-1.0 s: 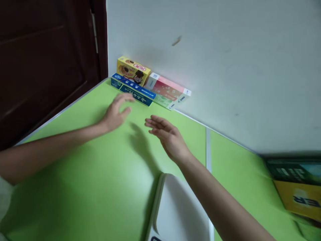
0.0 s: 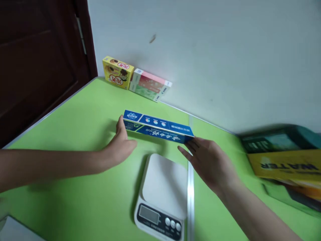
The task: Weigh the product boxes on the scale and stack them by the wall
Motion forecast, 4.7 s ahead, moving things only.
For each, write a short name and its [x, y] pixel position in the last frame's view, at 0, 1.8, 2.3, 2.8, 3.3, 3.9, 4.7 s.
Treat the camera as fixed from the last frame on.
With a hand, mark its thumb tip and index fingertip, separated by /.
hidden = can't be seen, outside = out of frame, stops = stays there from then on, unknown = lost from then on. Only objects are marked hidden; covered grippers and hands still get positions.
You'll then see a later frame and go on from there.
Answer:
blue toothpaste box: [157, 127] [307, 211] [295, 203] [292, 202] stops
pink and white box: [151, 82] [151, 82] [151, 82] [151, 82] [151, 82] [155, 82] [175, 182]
left hand: [133, 145]/[121, 115] [292, 210]/[286, 194] [292, 212]/[283, 189] outside/[273, 230] [145, 126]/[152, 120] [148, 84]/[152, 75] [166, 190]/[172, 173]

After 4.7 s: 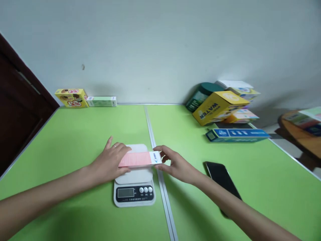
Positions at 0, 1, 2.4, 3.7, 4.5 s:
pink and white box: [140, 159] [223, 142] [251, 123] hidden [243, 120]
light green and white box: [102, 101] [102, 101] [102, 101] [109, 102] [136, 159]
left hand: [130, 167]/[132, 153] [218, 148]/[209, 142] [227, 130]/[235, 125] [101, 105]/[105, 100] [121, 170]/[124, 144]
right hand: [156, 165]/[154, 153] [266, 153]/[263, 143] [253, 126]/[248, 123] [119, 105]/[116, 103] [163, 165]/[162, 150]

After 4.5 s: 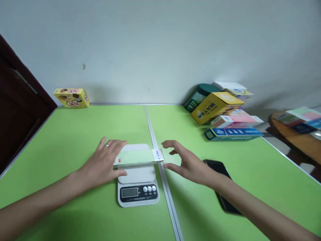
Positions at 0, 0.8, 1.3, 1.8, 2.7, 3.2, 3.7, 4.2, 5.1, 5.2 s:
light green and white box: [139, 158] [226, 147] [248, 127] [250, 126] hidden hidden [243, 128] stops
yellow cream puff snack box: [72, 98] [72, 98] [72, 98] [72, 98] [72, 98] [82, 99] [121, 121] [136, 148] [261, 150] [269, 149]
left hand: [125, 170]/[126, 145] [210, 152]/[202, 144] [230, 132]/[235, 121] [225, 133]/[228, 120] [87, 117]/[88, 102] [79, 108]/[75, 100] [106, 155]/[99, 132] [118, 175]/[99, 151] [235, 160]/[228, 146] [242, 158]/[238, 144]
right hand: [166, 163]/[164, 149] [260, 152]/[250, 143] [267, 126]/[275, 123] [274, 127]/[270, 124] [98, 120]/[95, 111] [94, 108]/[91, 98] [144, 140]/[135, 120] [166, 168]/[159, 141] [280, 156]/[271, 149] [286, 154]/[278, 149]

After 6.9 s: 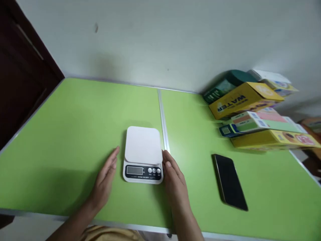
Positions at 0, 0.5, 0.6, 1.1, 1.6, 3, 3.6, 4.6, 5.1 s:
yellow cream puff snack box: [275, 140] [275, 140] [275, 140] [275, 140] [275, 140] [275, 140] [275, 140] [275, 140] [252, 143]
left hand: [116, 161]/[118, 148] [120, 168]/[120, 151] [120, 169]/[122, 151] [120, 171]/[123, 150] [123, 172]/[122, 152] [119, 168]/[121, 149] [119, 169]/[122, 152] [266, 163]/[270, 138] unknown
right hand: [165, 162]/[163, 152] [146, 166]/[158, 151] [146, 166]/[158, 151] [147, 167]/[159, 152] [146, 170]/[160, 152] [142, 163]/[154, 146] [146, 165]/[157, 148] [297, 162]/outside unknown

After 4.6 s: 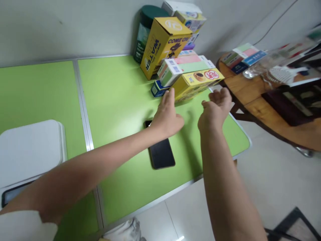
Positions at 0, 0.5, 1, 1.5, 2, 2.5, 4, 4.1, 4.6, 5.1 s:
yellow cream puff snack box: [197, 84] [160, 99] [72, 135] [35, 134] [7, 143] outside outside stops

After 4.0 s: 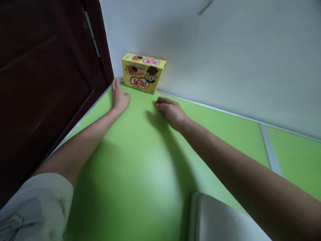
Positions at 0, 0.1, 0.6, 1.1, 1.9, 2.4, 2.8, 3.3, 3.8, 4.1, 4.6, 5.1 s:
light green and white box: outside outside outside outside hidden hidden outside outside [209, 128] [188, 96] [181, 92] [183, 91]
left hand: [127, 95]/[121, 78] [134, 113]/[137, 95] outside unknown
right hand: [156, 109]/[154, 103] [159, 123]/[156, 117] unknown

